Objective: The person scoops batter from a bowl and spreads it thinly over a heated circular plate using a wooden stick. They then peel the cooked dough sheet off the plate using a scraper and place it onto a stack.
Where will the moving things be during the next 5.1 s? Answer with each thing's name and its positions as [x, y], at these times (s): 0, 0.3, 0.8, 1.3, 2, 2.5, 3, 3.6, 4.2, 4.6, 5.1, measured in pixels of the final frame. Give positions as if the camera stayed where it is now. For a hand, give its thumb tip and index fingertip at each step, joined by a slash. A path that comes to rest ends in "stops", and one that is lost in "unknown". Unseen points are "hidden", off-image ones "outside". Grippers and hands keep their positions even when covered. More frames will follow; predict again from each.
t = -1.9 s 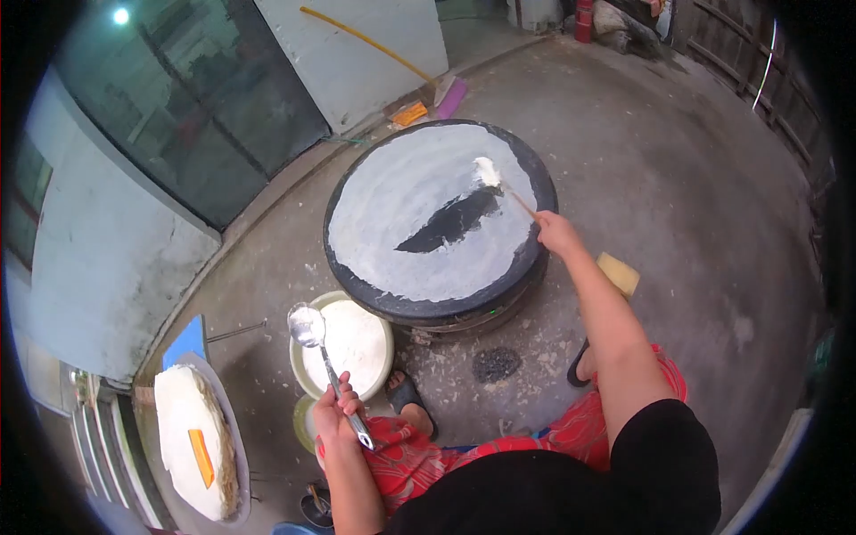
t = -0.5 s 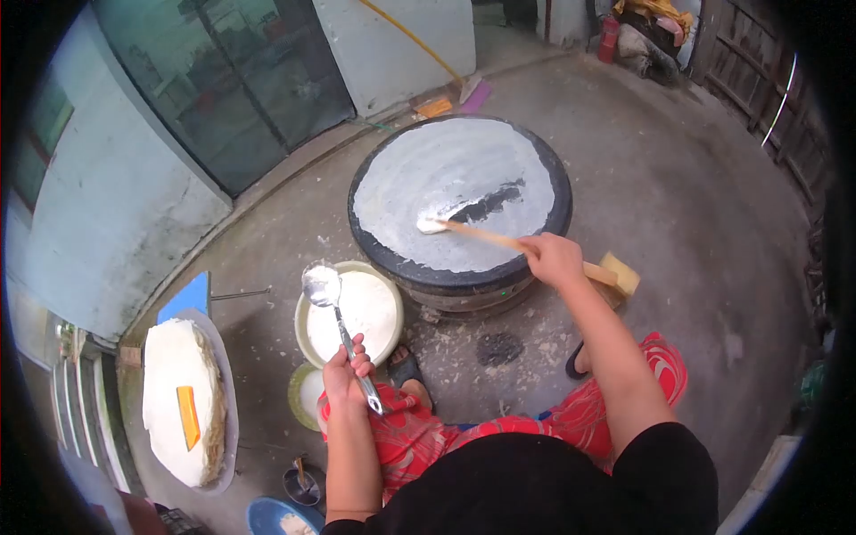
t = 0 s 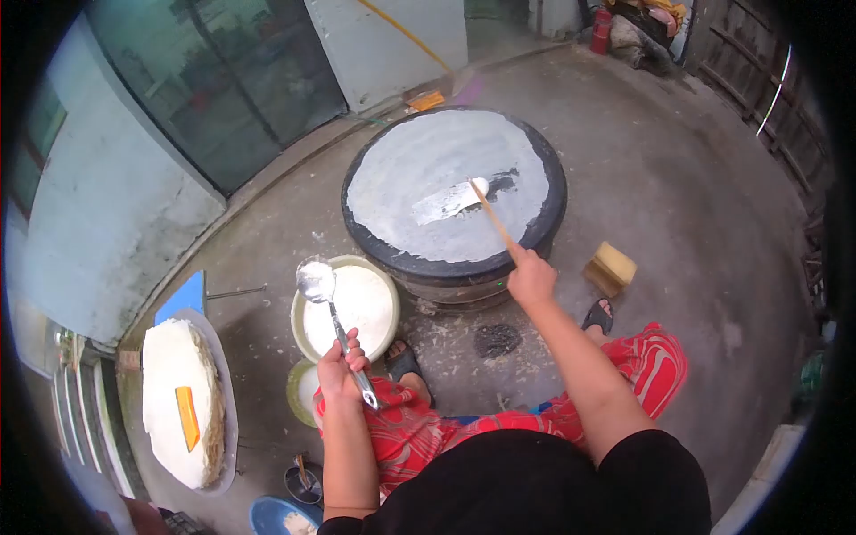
wooden spreading stick: [502, 230] [515, 223] [538, 213] [555, 230] [510, 254] [508, 259] [532, 264] [495, 293] [534, 257] [547, 269] [536, 254]
metal ladle: [337, 325] [339, 322] [343, 320] [347, 317] [394, 304] [432, 264] [401, 262] [322, 348] [340, 340] stops
right hand: [511, 271]/[506, 250] [533, 266]/[527, 243] [556, 256]/[556, 235] [580, 251]/[572, 245] [541, 277]/[533, 267] [525, 293]/[520, 280] [528, 276]/[526, 264] [512, 316]/[509, 304] [536, 302]/[542, 266] [561, 302]/[558, 285] [544, 283]/[543, 267]

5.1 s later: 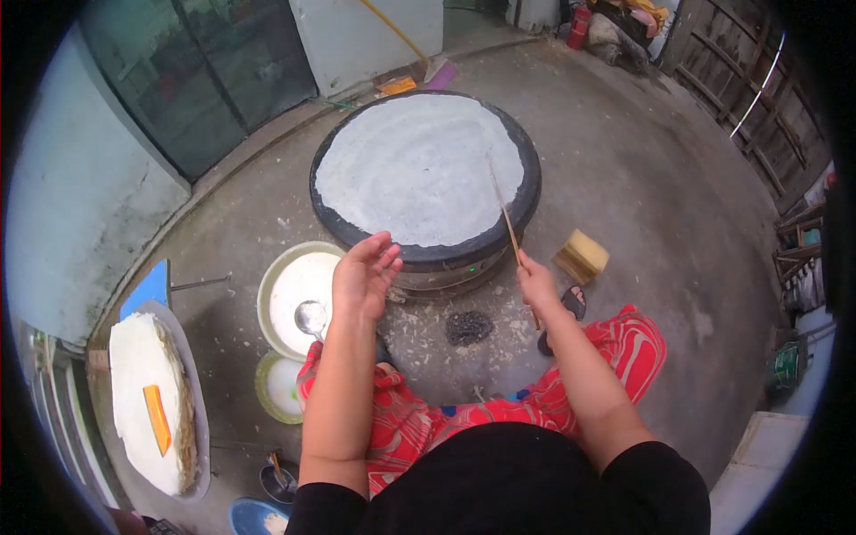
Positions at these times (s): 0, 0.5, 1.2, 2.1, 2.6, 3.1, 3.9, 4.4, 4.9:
wooden spreading stick: [512, 238] [517, 238] [502, 212] [444, 221] [457, 200] [403, 186] [445, 174] [470, 174] [460, 159]
left hand: [374, 241]/[382, 236] [379, 245]/[388, 239] [375, 245]/[385, 237] [384, 247]/[397, 241] [394, 250]/[404, 245] [392, 246]/[403, 240] [397, 248]/[407, 241] [398, 249]/[408, 241] [402, 246]/[414, 240]
right hand: [521, 268]/[519, 251] [535, 262]/[531, 248] [513, 227]/[510, 215] [478, 252]/[471, 236] [482, 233]/[481, 213] [425, 201]/[421, 191] [448, 198]/[441, 189] [488, 195]/[482, 187] [473, 181]/[476, 186]

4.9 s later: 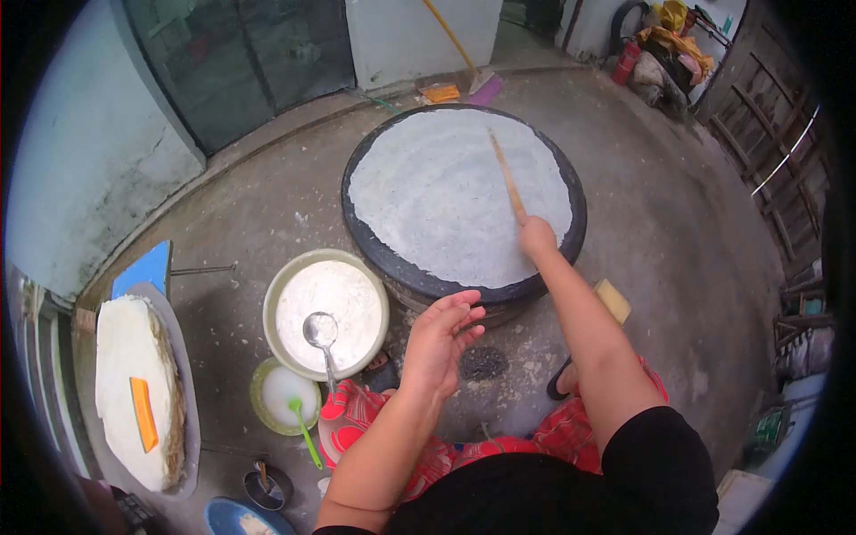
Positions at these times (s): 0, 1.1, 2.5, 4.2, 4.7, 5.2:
wooden spreading stick: [514, 194] [506, 244] [527, 309] [365, 317] stops
orange scraper with metal blade: [143, 413] [143, 413] [143, 413] [134, 409] [116, 397] [91, 377]
left hand: [465, 305]/[475, 296] [467, 307]/[477, 298] [469, 318]/[479, 308] [143, 402]/[133, 413] unknown
right hand: [524, 221]/[524, 225] [520, 262]/[512, 252] [544, 366]/[543, 346] [497, 397]/[494, 390] unknown

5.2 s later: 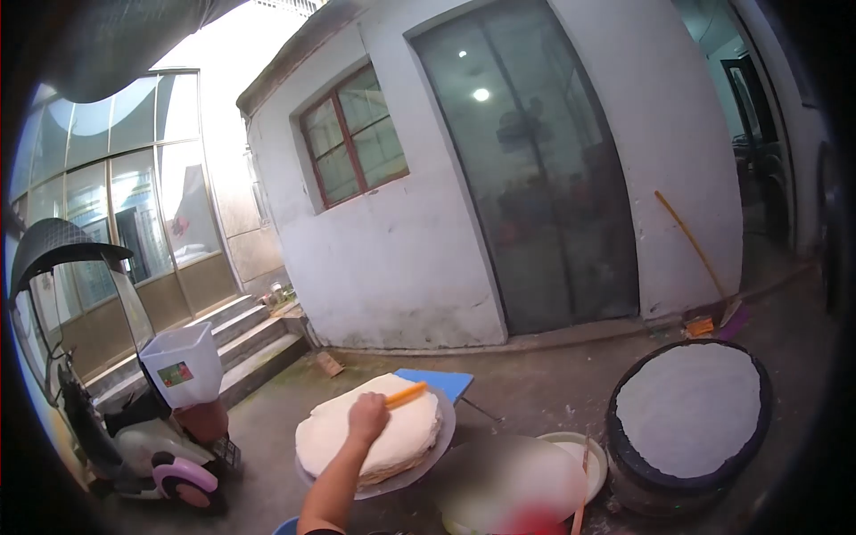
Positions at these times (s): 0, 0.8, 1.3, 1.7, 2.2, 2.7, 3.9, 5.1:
orange scraper with metal blade: [403, 395] [661, 485] [780, 413] [774, 390] [751, 336] [685, 320] [769, 421] [656, 512]
left hand: [383, 408]/[382, 405] [630, 496]/[647, 479] [572, 495]/[574, 474] [583, 488]/[583, 470] [599, 459]/[598, 447] [599, 449]/[596, 439] [564, 505]/[570, 490] [651, 458]/[658, 453]
right hand: outside [662, 496]/[666, 486] [780, 423]/[789, 416] [777, 400]/[791, 385] [763, 346]/[769, 331] [695, 327]/[690, 315] [770, 431]/[780, 429] [663, 529]/[664, 520]

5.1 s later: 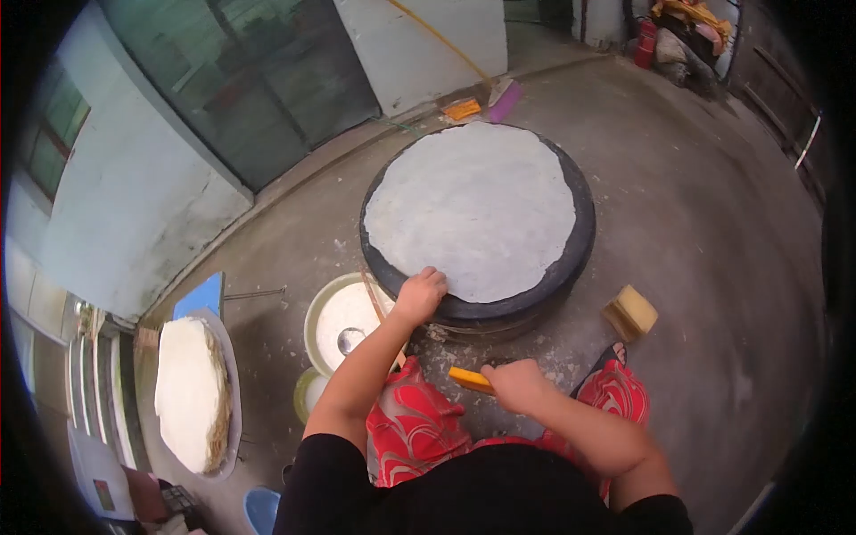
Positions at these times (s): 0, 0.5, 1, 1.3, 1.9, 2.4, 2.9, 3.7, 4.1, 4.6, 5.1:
orange scraper with metal blade: [472, 380] [469, 377] [471, 378] [485, 361] [354, 248] [141, 311] [247, 397] [320, 326] [262, 348] [188, 394] [200, 405]
thin round dough sheet: [469, 211] [480, 173] [466, 235] [456, 237] [266, 282] [139, 289] [189, 395] stops
left hand: [437, 294]/[444, 286] [438, 206]/[439, 197] [417, 316]/[404, 291] [378, 281]/[376, 285] [144, 291]/[143, 287] [84, 355]/[79, 341] [194, 459]/[191, 452] [202, 429]/[195, 426] [211, 420]/[200, 418] [191, 408]/[194, 409] [236, 437]/[229, 431]
right hand: [499, 390]/[494, 378] [501, 388]/[495, 378] [500, 390]/[500, 378] [519, 352]/[518, 343] [334, 190]/[341, 134] [93, 285]/[92, 276] [206, 366]/[194, 354] [296, 306]/[307, 315] [254, 343]/[258, 349] [248, 383]/[256, 380] [363, 400]/[371, 397]

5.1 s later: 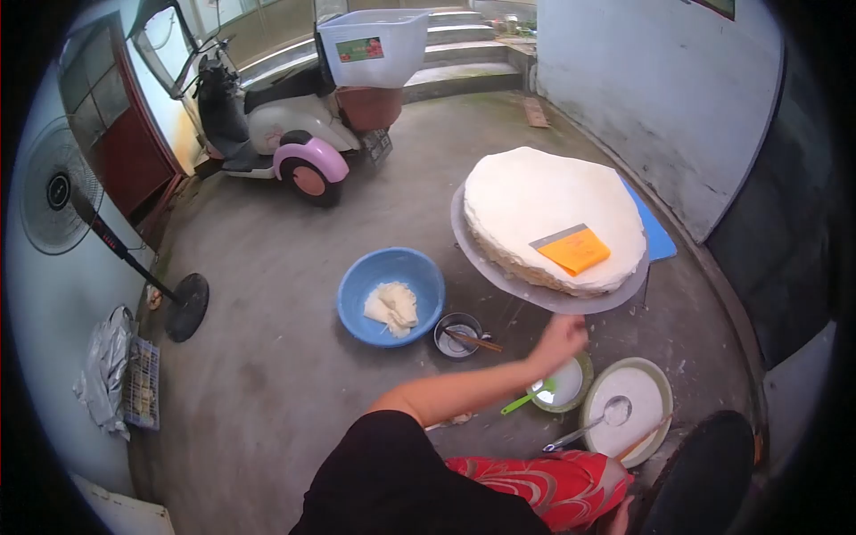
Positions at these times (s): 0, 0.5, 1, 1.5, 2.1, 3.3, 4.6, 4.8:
crumpled white cloth: [455, 420] [455, 420] [454, 407] [467, 422] outside hidden hidden outside
left hand: [580, 337]/[579, 319] [526, 497]/[543, 469] [458, 428]/[458, 419] [473, 417]/[474, 416] outside unknown
right hand: [630, 494]/[616, 486] outside outside outside outside unknown

